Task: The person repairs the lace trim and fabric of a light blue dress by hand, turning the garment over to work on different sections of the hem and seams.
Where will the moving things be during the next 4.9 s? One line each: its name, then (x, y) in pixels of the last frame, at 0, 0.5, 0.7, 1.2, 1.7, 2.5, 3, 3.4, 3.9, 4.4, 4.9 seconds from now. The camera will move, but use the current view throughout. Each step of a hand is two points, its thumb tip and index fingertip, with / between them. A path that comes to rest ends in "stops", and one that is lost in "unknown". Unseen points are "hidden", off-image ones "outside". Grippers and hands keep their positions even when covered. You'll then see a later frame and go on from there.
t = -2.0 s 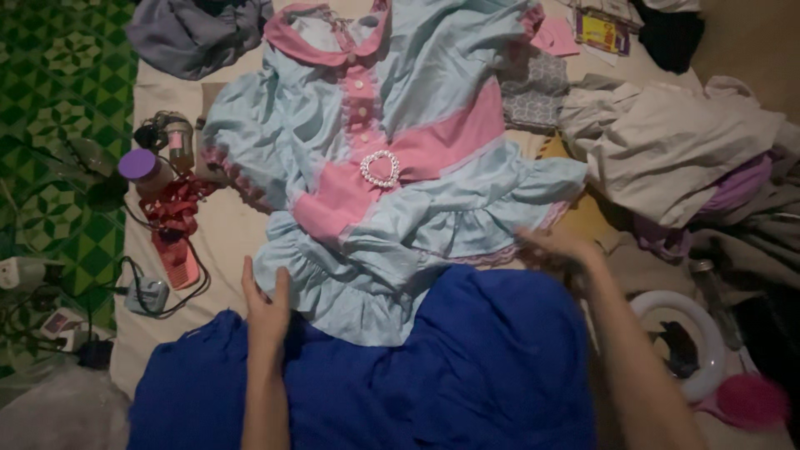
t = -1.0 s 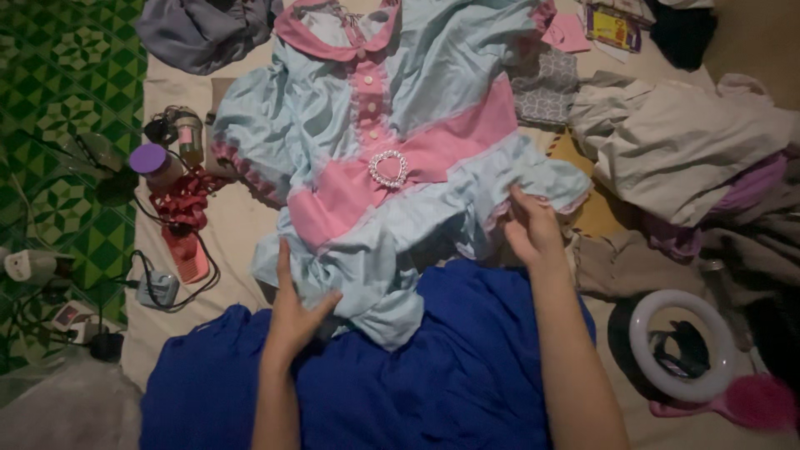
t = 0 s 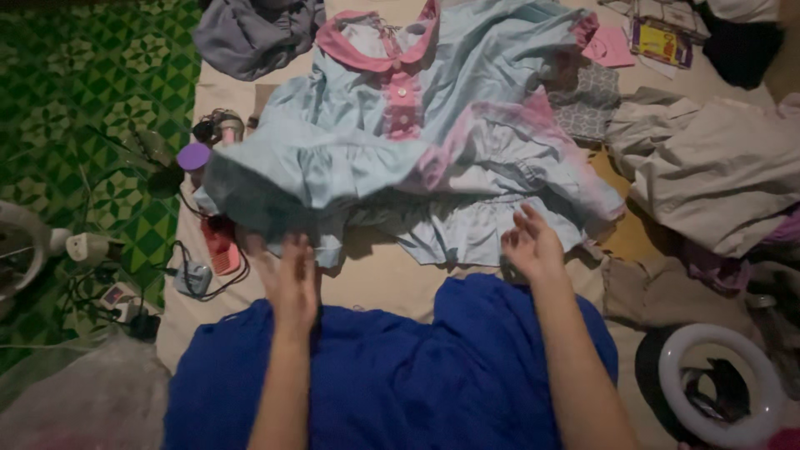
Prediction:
light blue dress with pink collar and bow: (410, 144) (413, 152) (411, 154) (412, 161) (411, 170) (408, 172) (415, 171) stops
left hand: (290, 249)/(259, 240) (344, 255)/(355, 252) (359, 259)/(371, 248) (316, 254)/(314, 234) (352, 268)/(303, 239) (350, 265)/(304, 240) (357, 266)/(330, 249) (381, 271)/(361, 256) (387, 274)/(375, 241) (390, 279)/(381, 238) (381, 273)/(382, 269)
right hand: (527, 218)/(525, 207) (488, 212)/(483, 212) (482, 209)/(479, 210) (522, 198)/(523, 205) (517, 206)/(515, 205) (515, 209)/(506, 204) (506, 214)/(512, 212) (527, 212)/(550, 205) (397, 289)/(398, 273) (400, 288)/(398, 276) (410, 289)/(401, 270)

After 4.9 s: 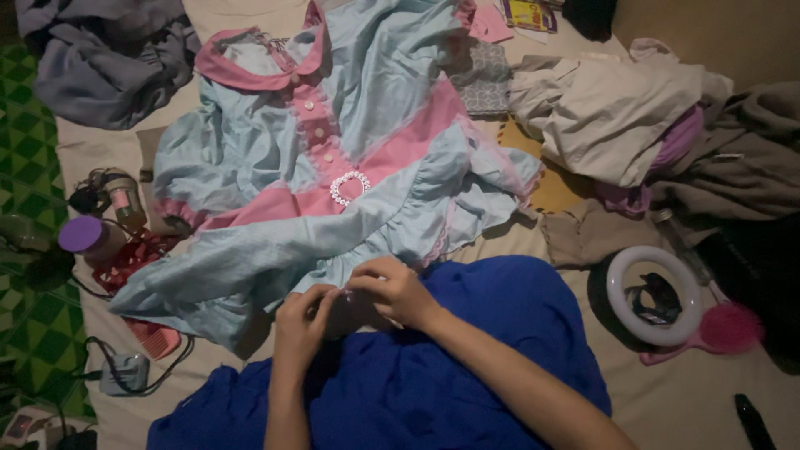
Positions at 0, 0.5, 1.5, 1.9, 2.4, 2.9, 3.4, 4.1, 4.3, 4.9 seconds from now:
light blue dress with pink collar and bow: (344, 177) (343, 176) (315, 176) (315, 180) (349, 178) (415, 156) (365, 182) (342, 178) (343, 175) (338, 183)
left hand: (331, 293)/(332, 288) (324, 287)/(323, 286) (313, 288)/(308, 275) (252, 291)/(237, 271) (42, 202)/(42, 187) (105, 89)/(100, 78) (86, 263)/(112, 253) (334, 316)/(314, 301) (311, 324)/(301, 301) (319, 319)/(324, 300)
right hand: (366, 300)/(352, 284) (365, 300)/(347, 285) (366, 281)/(350, 252) (397, 193)/(381, 168) (521, 48)/(505, 30) outside (464, 130)/(453, 127) (360, 298)/(358, 287) (381, 264)/(378, 256) (387, 261)/(379, 256)

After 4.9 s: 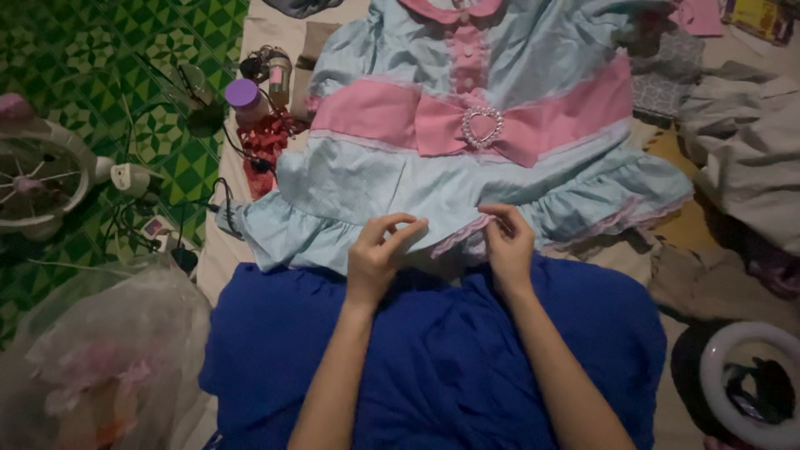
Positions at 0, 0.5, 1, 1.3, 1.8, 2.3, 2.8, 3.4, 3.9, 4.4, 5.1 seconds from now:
left hand: (409, 239)/(423, 223) (419, 253)/(427, 225) (395, 233)/(404, 222) (381, 228)/(389, 214) (401, 243)/(399, 232) (389, 232)/(399, 213) (377, 223)/(382, 210) (378, 220)/(382, 208) (378, 221)/(383, 207) (380, 221)/(385, 207) (407, 218)/(409, 206)
right hand: (488, 219)/(483, 210) (481, 229)/(484, 213) (504, 228)/(500, 209) (517, 219)/(517, 198) (532, 209)/(535, 189) (528, 210)/(536, 207) (515, 207)/(518, 198) (519, 204)/(527, 200) (518, 205)/(526, 199) (519, 205)/(528, 200) (538, 198)/(538, 191)

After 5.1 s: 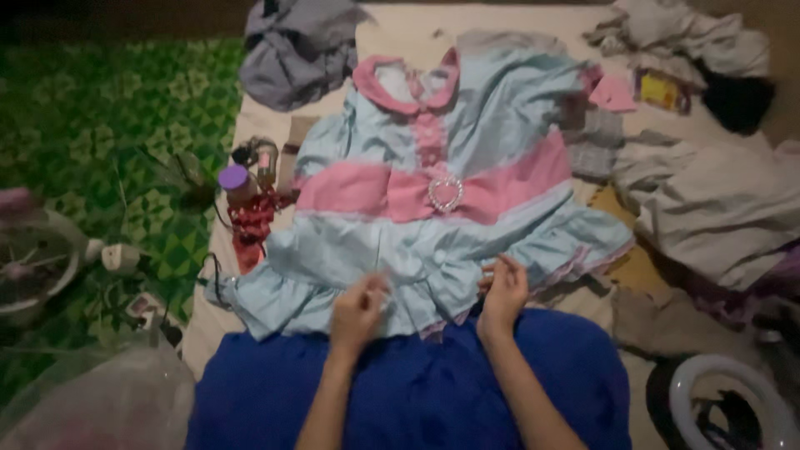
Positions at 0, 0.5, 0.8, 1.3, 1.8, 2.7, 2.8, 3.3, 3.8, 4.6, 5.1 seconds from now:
light blue dress with pink collar and bow: (441, 188) (441, 188) (470, 210) (470, 240) (472, 223) outside outside (418, 137) (414, 156) (418, 183) (419, 185)
left hand: (381, 288)/(383, 276) (337, 231)/(327, 218) (455, 362)/(450, 353) (376, 221)/(365, 211) (396, 224)/(385, 227) (197, 4)/outside outside (337, 269)/(330, 241) (395, 251)/(394, 255) (398, 283)/(394, 288) (410, 275)/(408, 268)
right hand: (500, 262)/(500, 256) (492, 262)/(491, 256) (494, 267)/(493, 260) (496, 196)/(491, 188) (497, 116)/(477, 91) (616, 71)/(607, 33) (629, 81)/(621, 43) (491, 270)/(486, 252) (426, 268)/(428, 255) (434, 257)/(427, 253) (430, 261)/(426, 262)

